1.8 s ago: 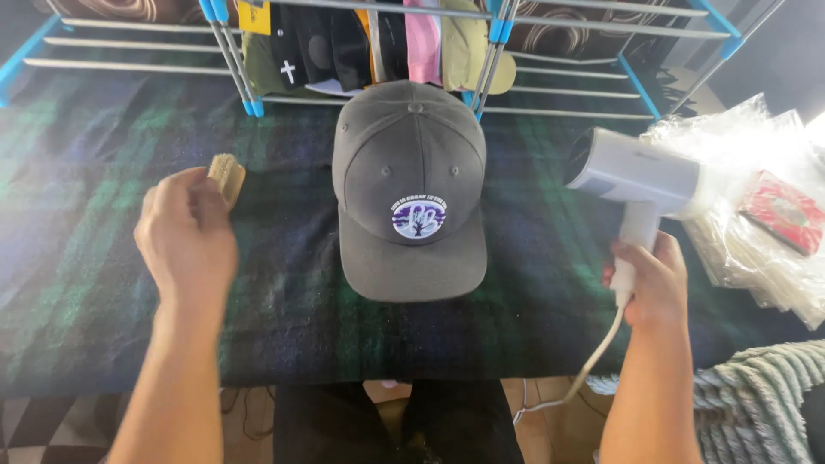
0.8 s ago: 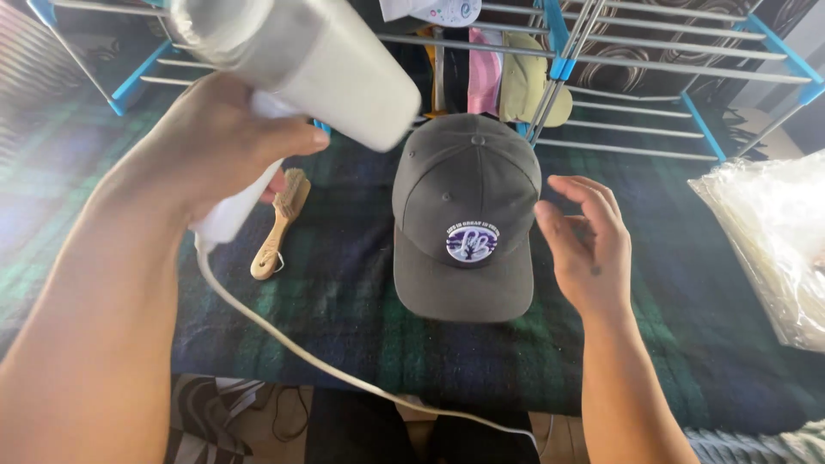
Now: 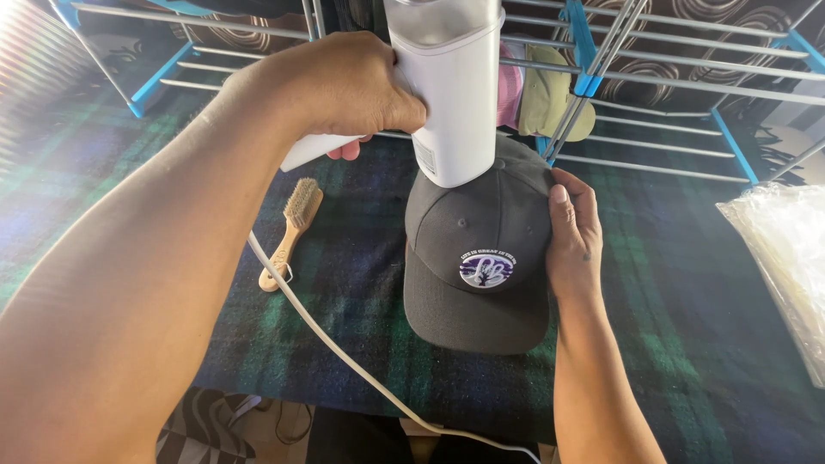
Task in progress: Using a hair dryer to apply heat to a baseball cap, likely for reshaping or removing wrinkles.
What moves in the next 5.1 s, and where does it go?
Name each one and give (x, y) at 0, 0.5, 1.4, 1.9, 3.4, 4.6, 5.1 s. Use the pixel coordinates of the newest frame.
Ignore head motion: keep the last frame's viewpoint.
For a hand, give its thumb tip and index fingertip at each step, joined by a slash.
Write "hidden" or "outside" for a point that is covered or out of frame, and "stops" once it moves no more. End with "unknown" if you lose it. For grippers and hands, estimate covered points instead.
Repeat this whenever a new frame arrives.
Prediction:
white handheld steamer (hair-dryer style): (449, 84) (373, 116) (341, 216) (381, 105) (375, 140) (409, 303) (386, 306)
left hand: (414, 116)/(391, 122) (356, 167)/(352, 169) (351, 256)/(346, 265) (359, 165)/(349, 152) (363, 209)/(358, 202) (368, 309)/(368, 288) (351, 319)/(345, 295)
right hand: (558, 191)/(552, 177) (565, 190)/(554, 174) (565, 195)/(555, 172) (571, 200)/(564, 177) (572, 207)/(563, 179) stops

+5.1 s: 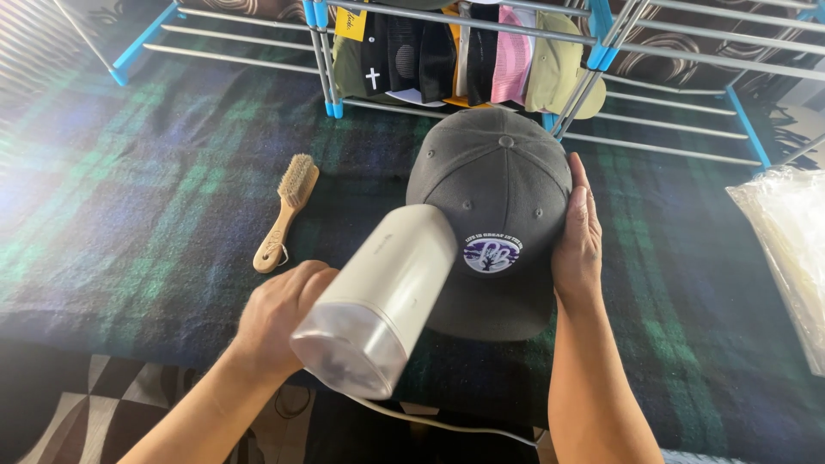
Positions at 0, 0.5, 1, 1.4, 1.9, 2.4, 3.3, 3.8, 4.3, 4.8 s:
white handheld steamer (hair-dryer style): (384, 290) (444, 129) (465, 150) (396, 296) (349, 196) (337, 225) (686, 143) (672, 163) (638, 125) (650, 248)
left hand: (348, 302)/(342, 278) (414, 217)/(393, 197) (418, 235)/(404, 171) (354, 285)/(353, 272) (339, 240)/(321, 208) (329, 271)/(312, 249) (592, 269)/(621, 226) (680, 350)/(635, 259) (406, 296)/(392, 265) (410, 289)/(410, 261)
right hand: (584, 191)/(579, 156) (584, 191)/(575, 160) (584, 191)/(574, 161) (585, 192)/(581, 158) (582, 191)/(577, 157) (586, 191)/(575, 162) (590, 259)/(589, 221) (638, 240)/(627, 228) (642, 174)/(665, 205) (619, 297)/(623, 252)

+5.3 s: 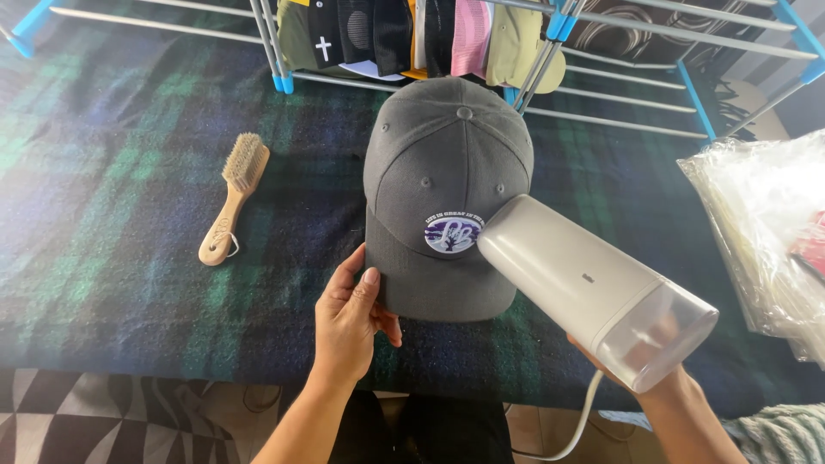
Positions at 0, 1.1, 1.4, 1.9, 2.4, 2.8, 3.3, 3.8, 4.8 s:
white handheld steamer (hair-dryer style): (586, 284) (574, 286) (582, 281) (586, 291) (632, 81) (621, 71) (605, 224) (625, 65) (605, 215)
right hand: (561, 271)/(567, 263) (568, 267)/(578, 242) (580, 281)/(593, 246) (597, 282)/(611, 252) (632, 143)/(649, 156) (625, 128)/(643, 135) (576, 255)/(580, 261) (621, 137)/(626, 127) (588, 247)/(590, 257)

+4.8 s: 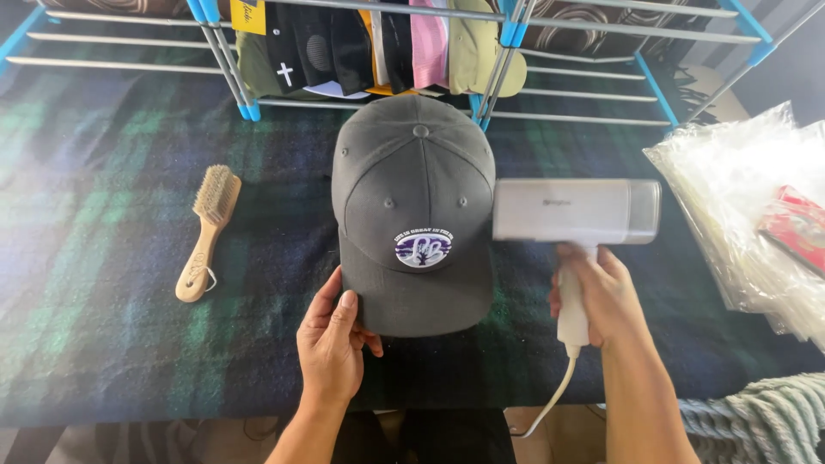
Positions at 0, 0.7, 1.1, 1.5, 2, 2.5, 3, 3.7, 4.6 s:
white handheld steamer (hair-dryer style): (575, 211) (556, 194) (584, 208) (546, 186) (535, 71) (555, 202) (479, 341) (524, 308) (535, 83)
right hand: (562, 244)/(565, 253) (544, 225)/(546, 241) (563, 246)/(565, 246) (541, 214)/(548, 228) (548, 133)/(568, 119) (546, 234)/(550, 244) (520, 393)/(538, 340) (572, 344)/(580, 317) (560, 134)/(575, 135)

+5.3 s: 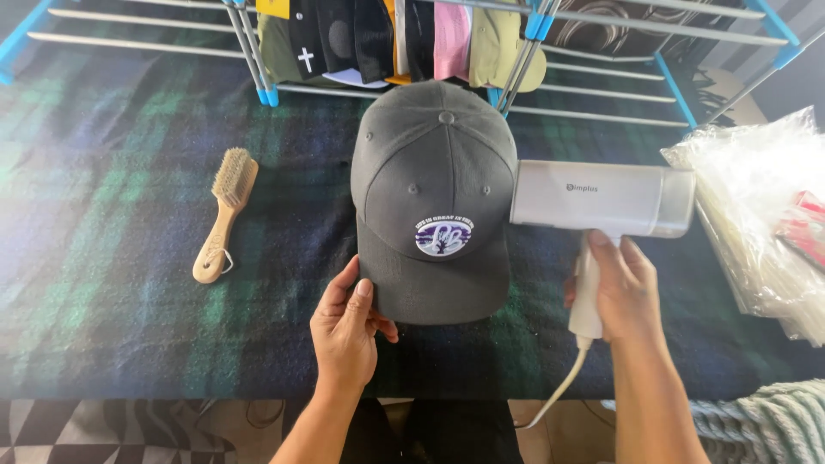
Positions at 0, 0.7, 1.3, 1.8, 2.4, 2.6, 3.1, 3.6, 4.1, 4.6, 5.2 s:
white handheld steamer (hair-dryer style): (599, 200) (601, 69) (579, 220) (601, 223) (508, 234) (272, 185) (365, 42) (289, 62) (280, 200) (377, 65) (349, 284)
left hand: (363, 286)/(361, 258) (362, 285)/(361, 259) (362, 283)/(361, 258) (362, 284)/(359, 257) (552, 392)/(563, 324) (369, 236)/(398, 219) (324, 114)/(311, 125) (281, 139)/(272, 128) (301, 250)/(303, 260) (346, 136)/(330, 141) (307, 331)/(302, 304)
right hand: (597, 229)/(587, 240) (607, 107)/(605, 124) (580, 239)/(572, 263) (571, 261)/(551, 291) (523, 311)/(532, 294) (368, 374)/(371, 300) (543, 228)/(542, 211) (522, 196)/(509, 187) (514, 207)/(511, 189) (519, 203)/(510, 187) (516, 214)/(509, 197)

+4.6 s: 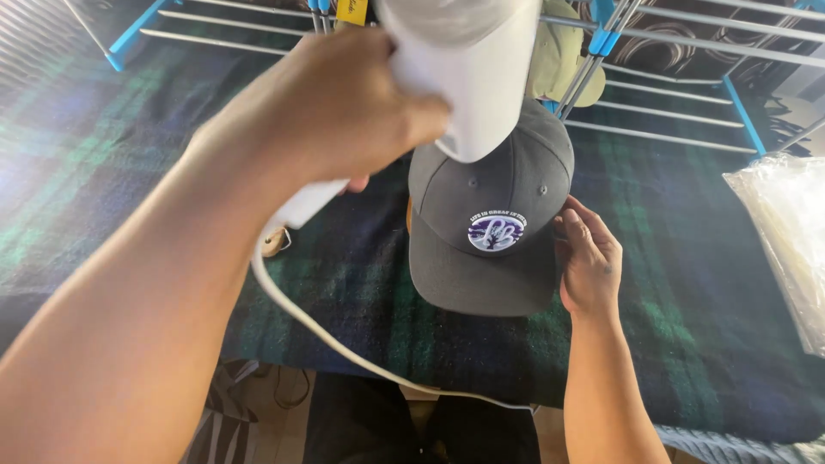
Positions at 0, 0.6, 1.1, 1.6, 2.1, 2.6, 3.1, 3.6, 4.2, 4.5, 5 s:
white handheld steamer (hair-dryer style): (464, 64) (403, 270) (422, 222) (575, 255) (661, 243) (743, 179) (658, 231) (513, 261) (351, 206) (329, 224) (406, 261)
left hand: (429, 125)/(410, 131) (361, 308)/(359, 282) (388, 285)/(362, 288) (501, 311)/(477, 291) (581, 294)/(579, 268) (659, 237)/(656, 225) (580, 276)/(572, 271) (442, 313)/(424, 291) (336, 265)/(314, 268) (306, 276)/(306, 243) (380, 286)/(362, 264)
right hand: (570, 214)/(561, 198) (566, 225)/(560, 208) (555, 252)/(553, 234) (572, 294)/(583, 278) (605, 277)/(612, 262) (642, 269)/(642, 274) (627, 266)/(637, 250) (631, 263)/(626, 254) (628, 263)/(619, 254) (597, 260)/(579, 247) (559, 268)/(558, 243)

